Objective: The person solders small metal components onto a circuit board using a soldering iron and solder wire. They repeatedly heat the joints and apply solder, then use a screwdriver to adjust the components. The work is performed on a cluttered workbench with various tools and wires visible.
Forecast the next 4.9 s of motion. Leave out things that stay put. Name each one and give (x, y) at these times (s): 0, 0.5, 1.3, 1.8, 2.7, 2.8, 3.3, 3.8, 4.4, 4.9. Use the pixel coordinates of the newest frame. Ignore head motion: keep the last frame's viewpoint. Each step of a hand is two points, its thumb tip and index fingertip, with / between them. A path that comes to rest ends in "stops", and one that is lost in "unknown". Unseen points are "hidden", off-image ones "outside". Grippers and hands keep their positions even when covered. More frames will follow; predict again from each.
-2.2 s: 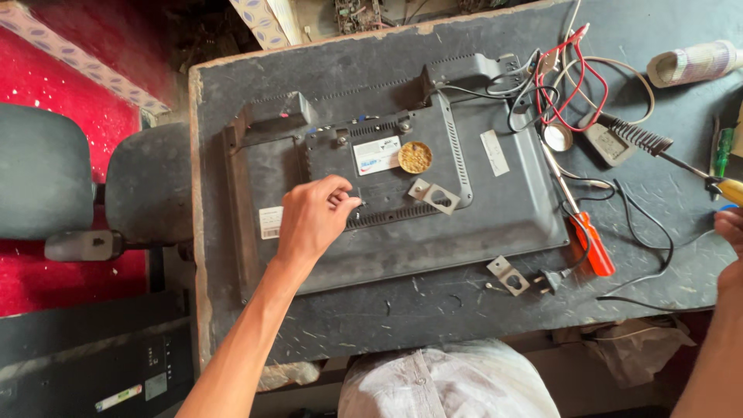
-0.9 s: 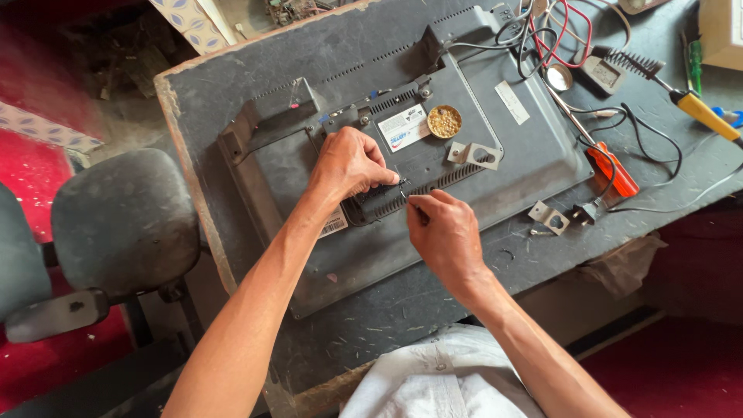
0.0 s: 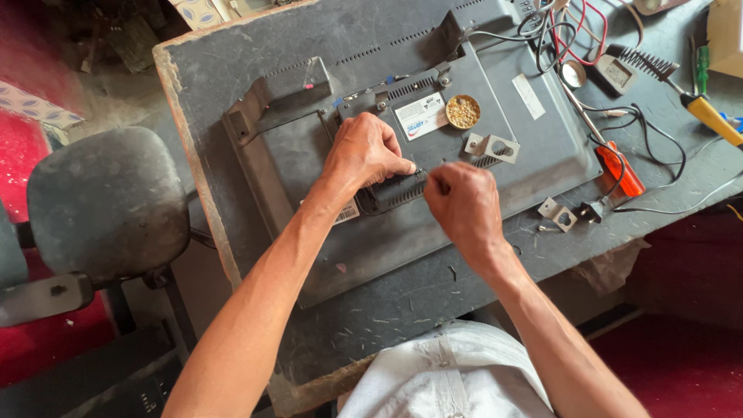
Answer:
short thin wire: (426, 175) (423, 179) (419, 184) (422, 188) (415, 190) (424, 174) (414, 186) (394, 201) (397, 205) (405, 191)
left hand: (409, 170)/(394, 165) (409, 168)/(394, 164) (409, 169)/(394, 165) (409, 168)/(392, 165) (410, 168)/(393, 165) (409, 166)/(392, 164) (408, 166)/(393, 165) (394, 192)/(394, 189) (398, 185)/(393, 184) (375, 181)/(378, 178)
right hand: (428, 187)/(429, 187) (423, 185)/(425, 183) (419, 192)/(422, 189) (429, 193)/(432, 196) (420, 197)/(432, 201) (435, 174)/(436, 178) (426, 194)/(427, 189) (399, 205)/(396, 205) (402, 212)/(398, 217) (410, 200)/(403, 207)

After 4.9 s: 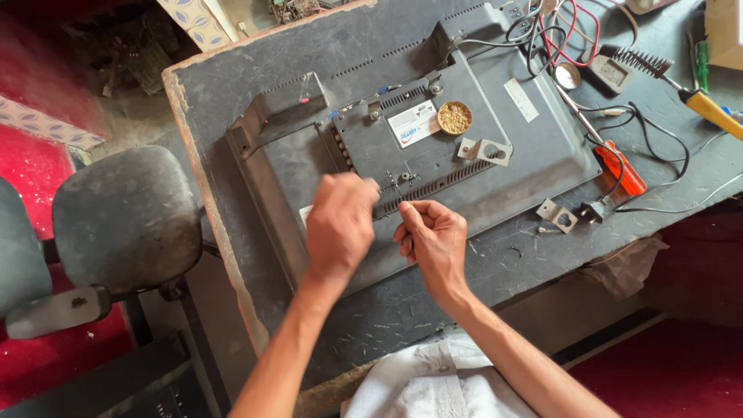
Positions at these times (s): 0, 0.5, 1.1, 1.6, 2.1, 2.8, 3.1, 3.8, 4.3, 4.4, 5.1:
yellow-handled soldering iron: (701, 104) (701, 104) (701, 104) (701, 104) (701, 104) hidden hidden (456, 100) (446, 99) (444, 100) (436, 101)
left hand: (367, 187)/(369, 184) (395, 214)/(396, 190) (400, 213)/(400, 188) (401, 211)/(403, 186) (395, 211)/(401, 195) (402, 210)/(402, 193) (401, 205)/(400, 190) stops
right hand: (403, 204)/(397, 212) (402, 203)/(393, 201) (406, 206)/(401, 200) (412, 209)/(408, 195) (689, 120)/(661, 136) unknown

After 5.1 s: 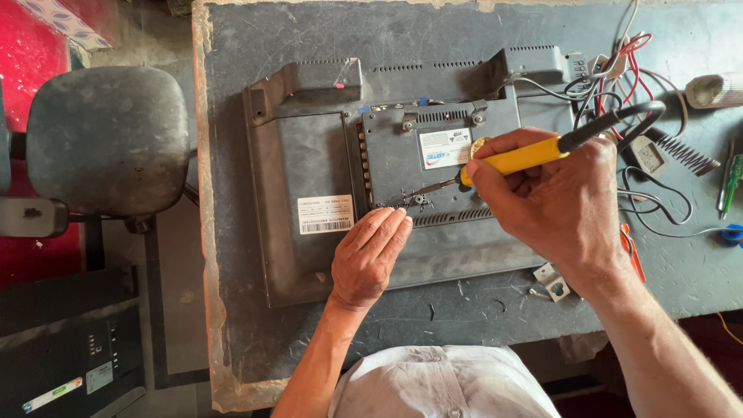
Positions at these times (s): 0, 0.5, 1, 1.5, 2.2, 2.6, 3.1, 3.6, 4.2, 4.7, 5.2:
yellow-handled soldering iron: (492, 166) (483, 163) (484, 163) (487, 167) (496, 168) (493, 169) (491, 169) (491, 176) (476, 174) (465, 176) (458, 176)
right hand: (476, 161)/(476, 152) (471, 158)/(471, 153) (470, 161)/(470, 152) (475, 160)/(472, 153) (481, 158)/(480, 148) (471, 159)/(474, 151) (469, 159)/(472, 153) (481, 162)/(478, 157) (471, 162)/(467, 158) (460, 165)/(458, 164) (453, 165)/(454, 170)

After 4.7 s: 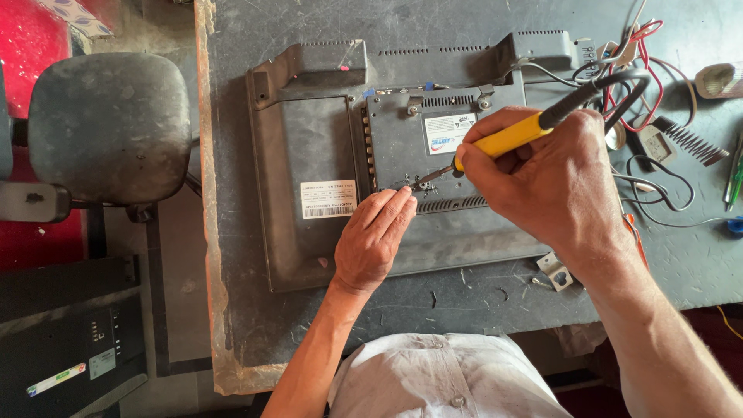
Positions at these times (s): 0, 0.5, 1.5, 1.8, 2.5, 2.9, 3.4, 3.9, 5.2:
yellow-handled soldering iron: (482, 149) (478, 147) (485, 156) (483, 157) (478, 160) (490, 164) (489, 165) (490, 166) (476, 173)
right hand: (469, 149)/(467, 149) (462, 149)/(463, 154) (476, 150)/(470, 150) (470, 153)/(466, 152) (463, 157)/(463, 158) (478, 159)/(475, 154) (476, 158)/(472, 152) (476, 162)/(471, 157) (458, 170)/(459, 170)

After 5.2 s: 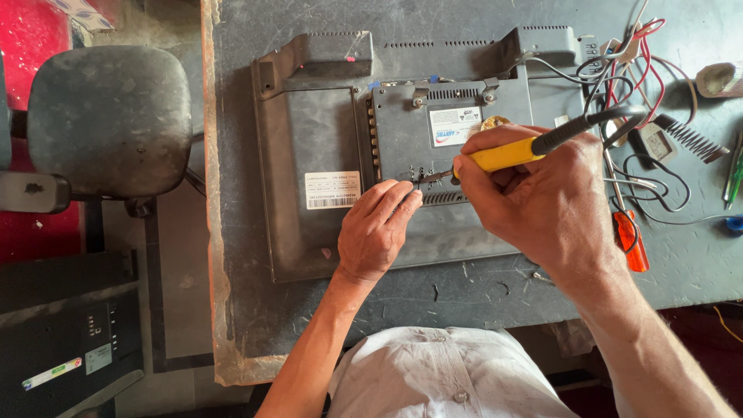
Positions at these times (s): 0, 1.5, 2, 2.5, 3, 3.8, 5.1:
yellow-handled soldering iron: (481, 161) (491, 163) (490, 162) (499, 164) (507, 166) (502, 168) (503, 174)
right hand: (463, 158)/(464, 159) (474, 160)/(472, 153) (473, 161)/(472, 152) (479, 164)/(481, 153) (485, 163)/(486, 152) (487, 165)/(483, 157) (483, 172)/(487, 162)

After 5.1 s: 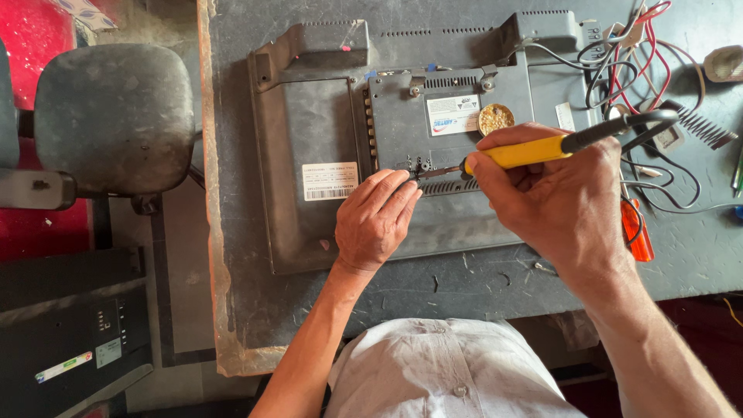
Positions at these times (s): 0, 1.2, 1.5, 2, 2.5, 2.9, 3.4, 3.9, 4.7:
yellow-handled soldering iron: (495, 158) outside outside outside (739, 183) outside stops
left hand: (418, 191)/(413, 183) (407, 205)/(412, 184) (406, 207)/(412, 183) (403, 195)/(412, 182) (411, 177)/(395, 171) stops
right hand: (477, 158)/(481, 148) outside outside outside outside/(740, 165) (633, 207)/(622, 206) (422, 202)/(429, 194) (418, 195)/(420, 193) (419, 196)/(422, 192)

